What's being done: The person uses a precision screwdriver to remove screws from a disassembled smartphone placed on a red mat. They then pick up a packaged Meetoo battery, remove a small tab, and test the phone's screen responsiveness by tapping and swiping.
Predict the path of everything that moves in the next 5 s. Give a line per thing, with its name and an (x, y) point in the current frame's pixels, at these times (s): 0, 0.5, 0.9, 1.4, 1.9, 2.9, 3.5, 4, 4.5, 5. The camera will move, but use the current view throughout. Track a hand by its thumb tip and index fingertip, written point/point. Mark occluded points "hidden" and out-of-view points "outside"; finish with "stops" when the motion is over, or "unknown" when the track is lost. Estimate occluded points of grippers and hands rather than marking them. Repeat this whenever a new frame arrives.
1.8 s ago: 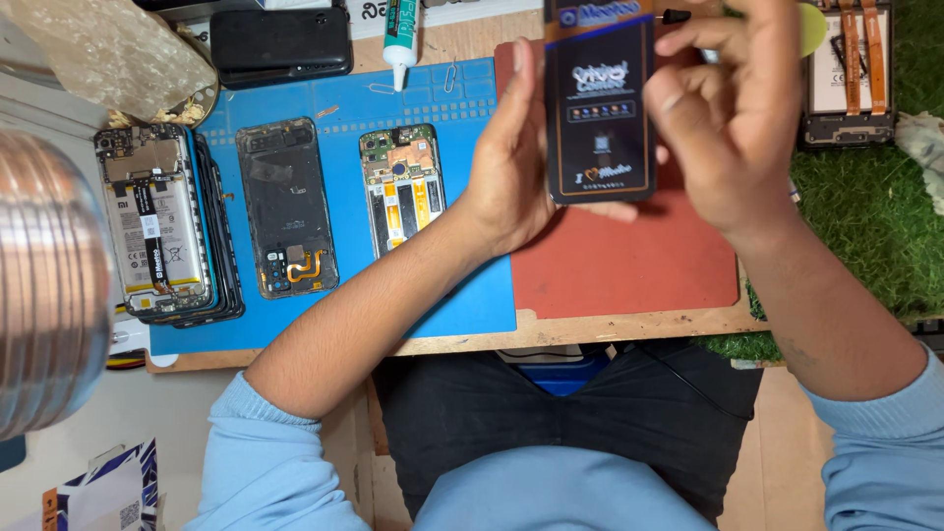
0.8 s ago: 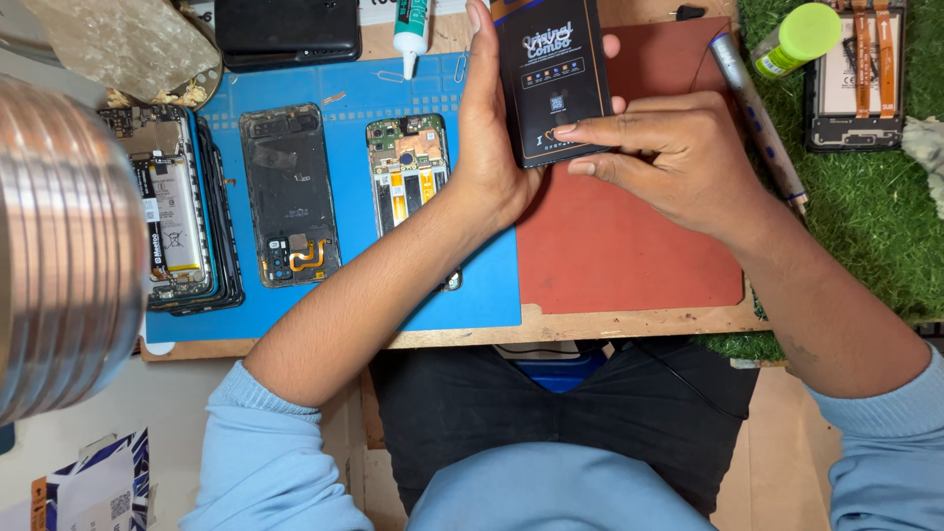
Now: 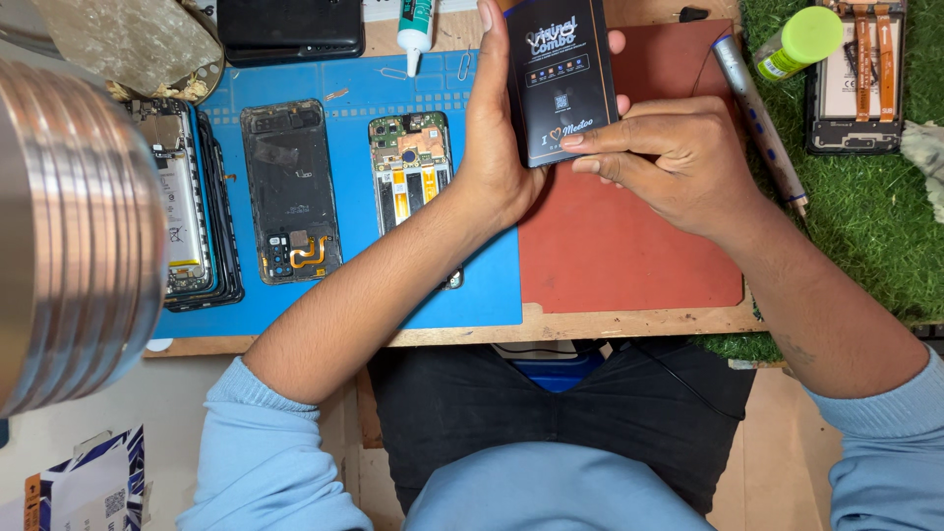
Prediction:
smartphone with Meetoo screen film: (556, 59) (576, 60) (576, 58) (573, 58) (574, 59) (598, 71) (603, 78) (605, 78) stops
left hand: (479, 23)/(582, 14) (490, 27)/(608, 12) (490, 26)/(608, 12) (481, 28)/(601, 5) (486, 29)/(602, 4) (519, 38)/(631, 46) (535, 35)/(634, 54) (540, 39)/(621, 42) (543, 40)/(618, 30) (558, 50)/(616, 21)
right hand: (588, 160)/(571, 141) (577, 175)/(557, 155) (580, 170)/(560, 159) (577, 174)/(559, 149) (575, 179)/(557, 136) (631, 108)/(631, 93) (632, 131)/(641, 122) (612, 138)/(658, 98) (611, 139)/(654, 98) (616, 131)/(663, 93)

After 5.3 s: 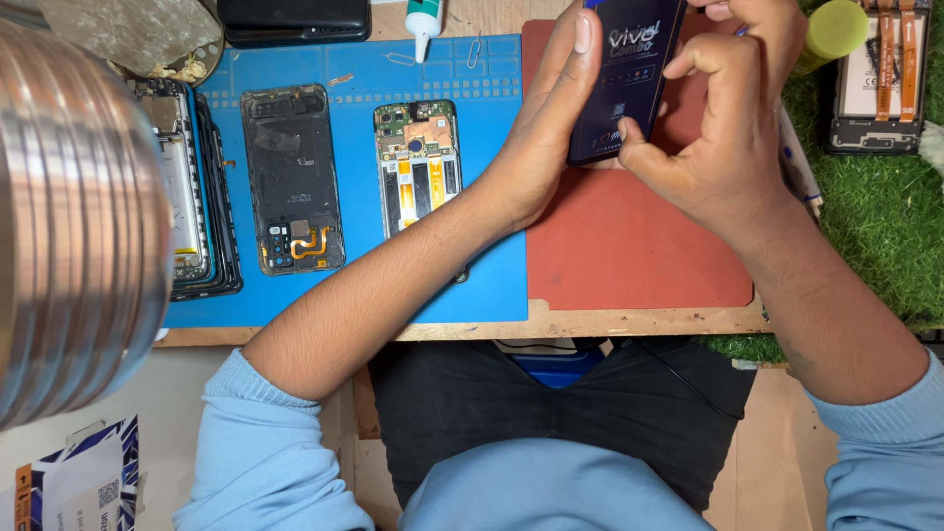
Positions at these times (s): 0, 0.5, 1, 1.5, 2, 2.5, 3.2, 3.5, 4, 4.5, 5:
smartphone with Meetoo screen film: (630, 60) (627, 60) (625, 58) (627, 54) (615, 53) (635, 13) (634, 32) (632, 36) (631, 52) (634, 51) (619, 47)
left hand: (579, 30)/outside (579, 32)/(628, 5) (572, 34)/outside (567, 6)/outside (553, 4)/outside outside outside outside/(664, 30) outside/(651, 3) (552, 0)/(660, 22) (544, 3)/(644, 9)
right hand: (621, 112)/(683, 72) (616, 112)/(681, 73) (610, 122)/(678, 72) (587, 161)/(653, 77) (582, 163)/(625, 102) (586, 157)/(627, 85) (634, 115)/(653, 88) (671, 105)/(658, 74) (604, 141)/(682, 20) (630, 103)/(720, 2) (586, 145)/(673, 42)

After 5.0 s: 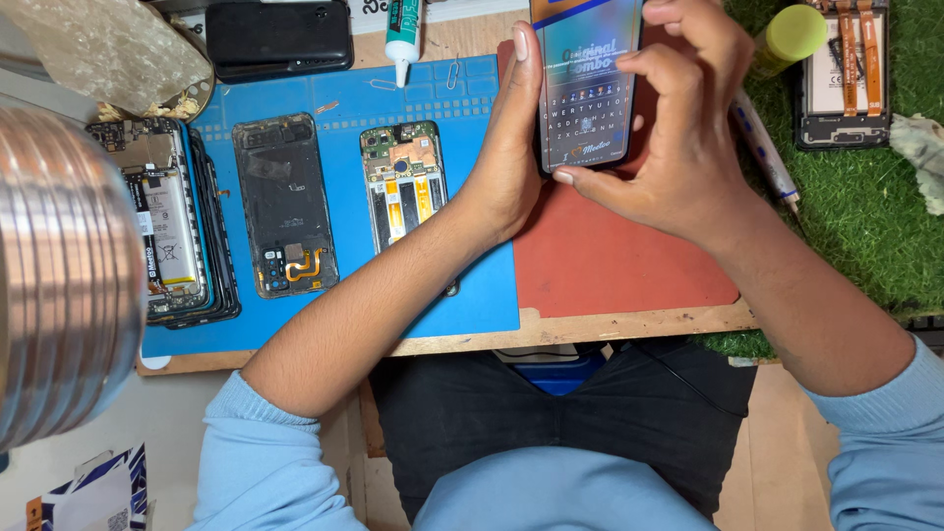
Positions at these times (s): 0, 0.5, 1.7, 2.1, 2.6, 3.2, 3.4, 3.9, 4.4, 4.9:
smartphone with Meetoo screen film: (588, 71) (586, 71) (560, 63) (558, 64) (565, 67) (572, 72) (573, 73) stops
left hand: (514, 36)/(611, 34) (513, 40)/(614, 32) (477, 33)/(591, 38) (479, 34)/(585, 37) (481, 38)/(588, 34) (488, 37)/(605, 47) (489, 36)/(601, 39) (497, 27)/(599, 37) (501, 32)/(590, 40) (504, 40)/(585, 35)
right hand: (567, 162)/(637, 65) (565, 155)/(647, 64) (582, 167)/(568, 156) (583, 166)/(565, 154) (617, 138)/(607, 133) (622, 121)/(623, 117) (621, 118)/(633, 122) (636, 107)/(677, 127) (606, 127)/(670, 135) (553, 192)/(571, 107)

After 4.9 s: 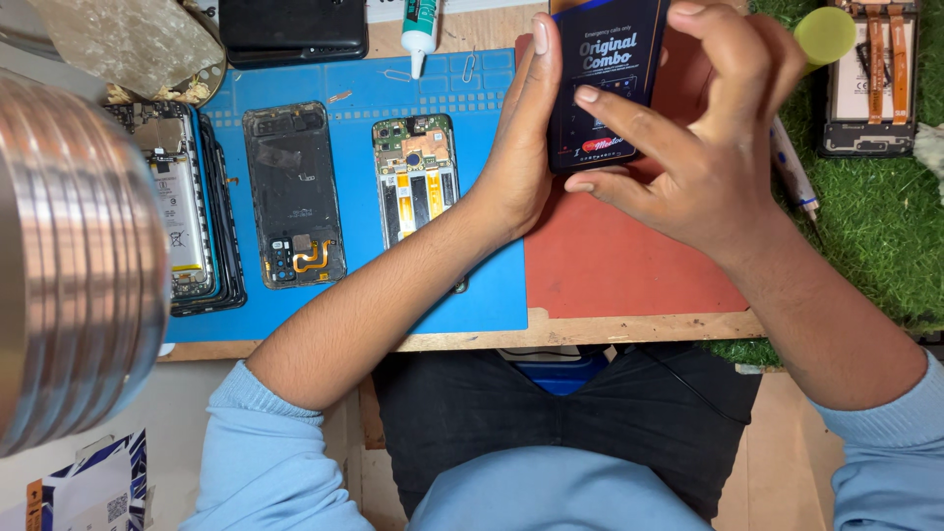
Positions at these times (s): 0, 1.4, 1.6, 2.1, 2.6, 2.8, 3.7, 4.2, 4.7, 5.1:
right hand: (573, 188)/(596, 100) (600, 179)/(630, 102) (601, 171)/(642, 96) (572, 209)/(592, 124) (590, 185)/(633, 110) (578, 216)/(594, 131) (573, 211)/(603, 103) (585, 190)/(638, 90) (569, 212)/(594, 111) (574, 200)/(621, 107)

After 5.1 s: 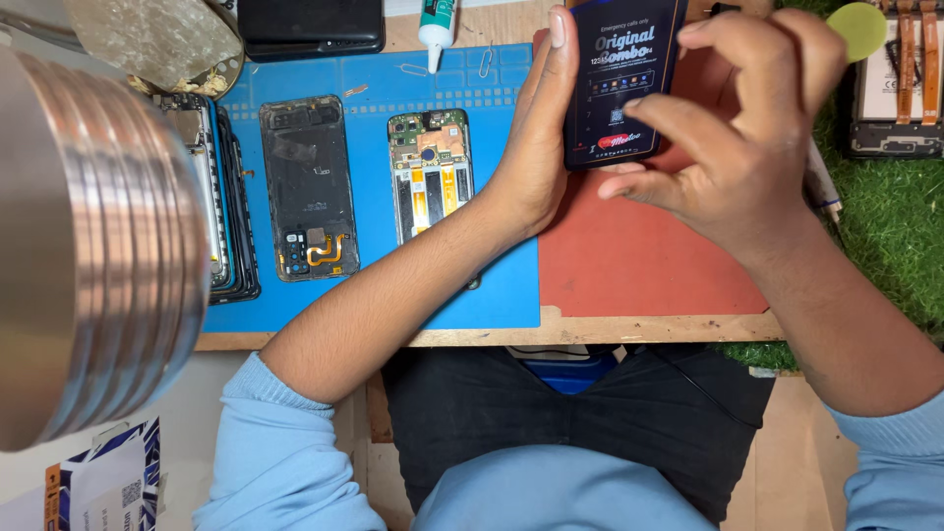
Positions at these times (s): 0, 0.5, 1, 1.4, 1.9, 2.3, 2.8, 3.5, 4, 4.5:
smartphone with Meetoo screen film: (621, 66) (619, 60) (620, 62) (618, 62) (619, 63) (619, 62) (619, 63) (673, 94) (668, 101) (662, 106)
left hand: (548, 20)/(622, 21) (545, 19)/(631, 20) (545, 19)/(633, 24) (544, 10)/(641, 31) (545, 18)/(638, 36) (545, 20)/(636, 36) (546, 23)/(640, 30) (613, 57)/(692, 49) (671, 153)/(701, 97) (679, 156)/(693, 104)
right hand: (591, 198)/(640, 105) (603, 196)/(663, 122) (596, 198)/(656, 126) (594, 242)/(636, 161) (590, 240)/(625, 160) (592, 238)/(621, 156) (591, 235)/(622, 154) (765, 79)/(737, 107) (743, 98)/(715, 91) (739, 105)/(712, 96)

